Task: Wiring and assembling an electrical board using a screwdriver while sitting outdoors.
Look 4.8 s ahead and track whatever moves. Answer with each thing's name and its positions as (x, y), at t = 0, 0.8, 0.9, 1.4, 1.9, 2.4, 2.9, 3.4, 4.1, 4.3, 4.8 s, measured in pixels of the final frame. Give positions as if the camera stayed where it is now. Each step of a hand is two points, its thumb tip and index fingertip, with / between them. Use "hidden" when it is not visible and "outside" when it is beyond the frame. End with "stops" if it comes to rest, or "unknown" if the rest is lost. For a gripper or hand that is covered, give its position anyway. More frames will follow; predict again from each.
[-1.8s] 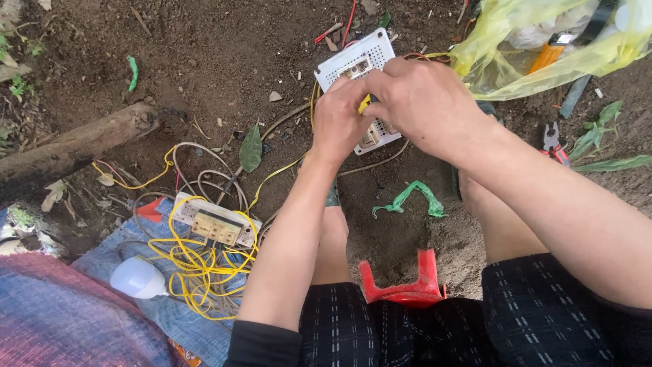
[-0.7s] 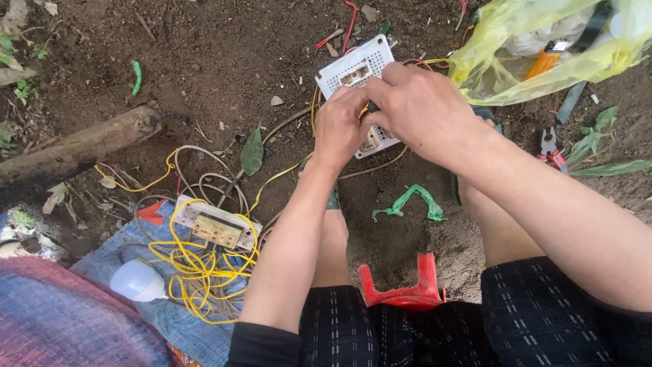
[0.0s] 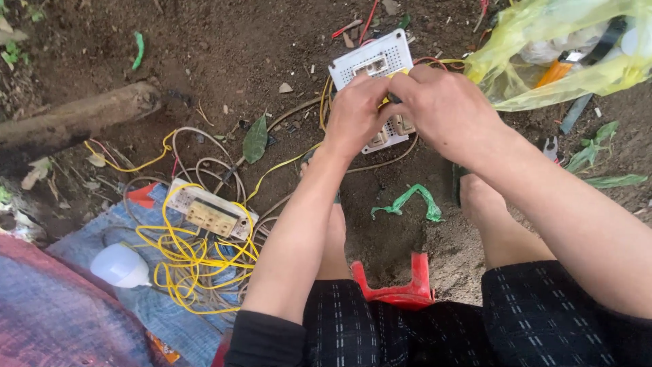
dark-handled screwdriver: (393, 98) (419, 98) (417, 97) (410, 91) (410, 94) (407, 102) (418, 93) (412, 97) (420, 95) (406, 98) (416, 96)
left hand: (406, 106)/(385, 100) (349, 196)/(354, 196) (354, 189)/(357, 184) stops
right hand: (393, 111)/(407, 93) (426, 104)/(425, 90) (420, 102)/(428, 89) (431, 102)/(432, 88) (398, 99)/(415, 91) (395, 105)/(429, 126) (422, 103)/(435, 91) (404, 100)/(419, 93) (411, 102)/(437, 88) (425, 109)/(426, 98) (409, 106)/(430, 91)

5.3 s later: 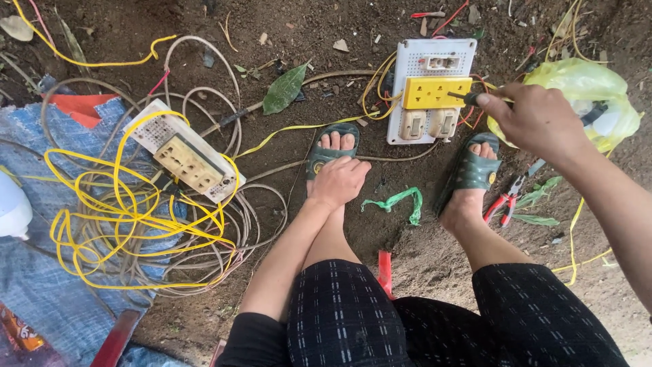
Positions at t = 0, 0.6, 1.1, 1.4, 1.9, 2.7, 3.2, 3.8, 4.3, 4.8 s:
right hand: (476, 96)/(495, 99) (471, 103)/(479, 99) (465, 111)/(477, 85) (480, 106)/(513, 112) (488, 93)/(496, 95) (474, 112)/(510, 107) (469, 104)/(475, 99) (477, 99)/(473, 100) (472, 102)/(478, 94) (483, 88)/(501, 67)

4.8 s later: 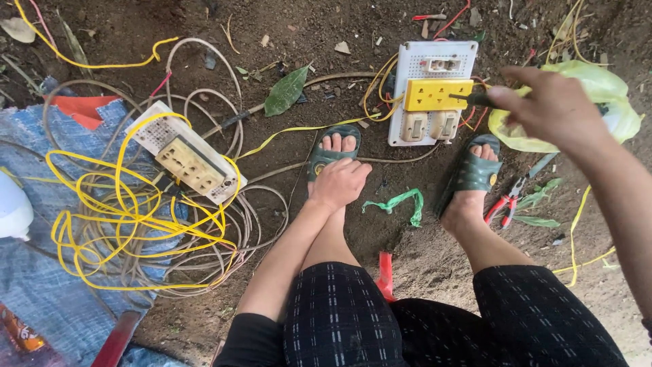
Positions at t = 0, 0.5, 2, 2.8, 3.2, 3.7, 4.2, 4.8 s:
left hand: (363, 172)/(365, 173) (362, 173)/(363, 174) (470, 106)/(475, 95) (480, 112)/(476, 97) (474, 110)/(476, 99) (484, 102)/(481, 104) (483, 107)/(484, 104) (484, 109)/(480, 92)
right hand: (485, 91)/(502, 70) (502, 116)/(484, 102) (479, 106)/(501, 99) (480, 107)/(494, 88) (485, 106)/(501, 102) (476, 98)/(500, 101) (485, 97)/(504, 100) (489, 99)/(488, 84)

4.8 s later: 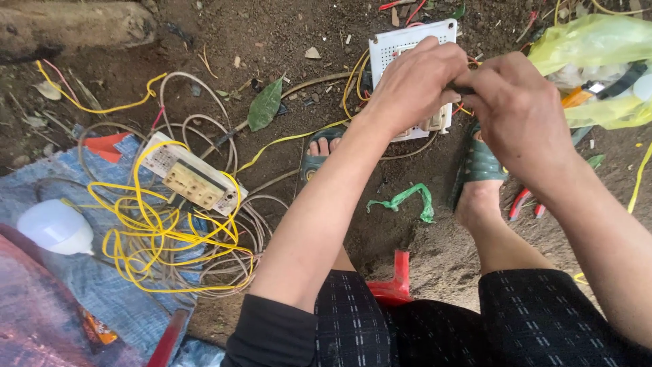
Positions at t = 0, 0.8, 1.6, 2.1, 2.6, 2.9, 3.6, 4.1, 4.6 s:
left hand: (465, 101)/(455, 85) (444, 96)/(469, 85) (458, 101)/(455, 85) (462, 101)/(456, 78) (462, 103)/(454, 81) (463, 100)/(459, 87) (467, 99)/(450, 78) (464, 100)/(456, 82) (469, 97)/(461, 79)
right hand: (462, 92)/(457, 77) (450, 100)/(485, 95) (462, 95)/(480, 83) (460, 97)/(479, 87) (457, 98)/(480, 87) (461, 96)/(465, 81) (454, 94)/(473, 84) (459, 94)/(474, 88) (461, 88)/(491, 77)

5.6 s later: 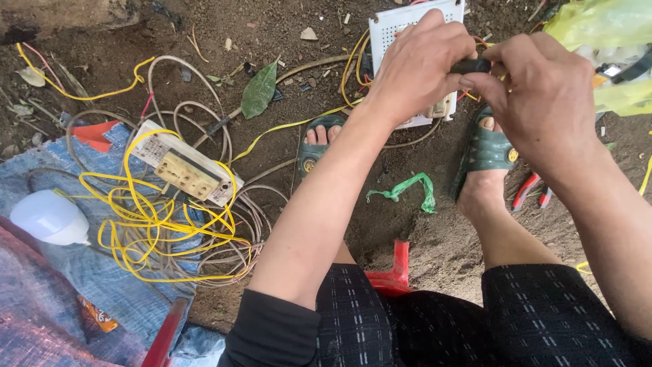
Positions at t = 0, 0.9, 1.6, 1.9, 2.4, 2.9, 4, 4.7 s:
left hand: (477, 80)/(462, 61) (478, 84)/(464, 63) (469, 84)/(482, 66) (482, 86)/(466, 64) (462, 80)/(463, 62) (462, 81)/(458, 61) (466, 85)/(464, 65) (466, 87)/(466, 71)
right hand: (458, 78)/(500, 59) (455, 80)/(489, 62) (475, 81)/(499, 79) (460, 84)/(493, 69) (461, 82)/(486, 65) (465, 81)/(488, 68) (464, 86)/(486, 67) (466, 73)/(494, 75)

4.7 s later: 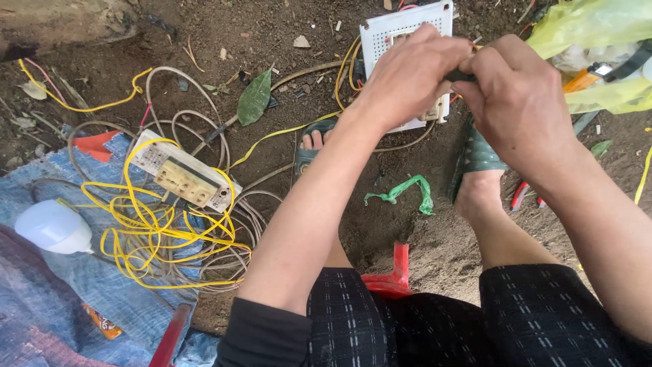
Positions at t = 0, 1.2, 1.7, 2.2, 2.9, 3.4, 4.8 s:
dark-handled screwdriver: (461, 75) (456, 76) (463, 76) (460, 79) (469, 83) (532, 99) (472, 116)
left hand: (456, 90)/(455, 74) (456, 91)/(445, 66) (467, 87)/(449, 76) (454, 91)/(452, 77) (456, 91)/(451, 72) (395, 84)/(413, 52) (391, 99)/(402, 64)
right hand: (454, 76)/(482, 78) (442, 97)/(481, 74) (451, 89)/(481, 80) (447, 95)/(476, 71) (465, 92)/(481, 82) (584, 106)/(598, 90) (473, 130)/(479, 111)

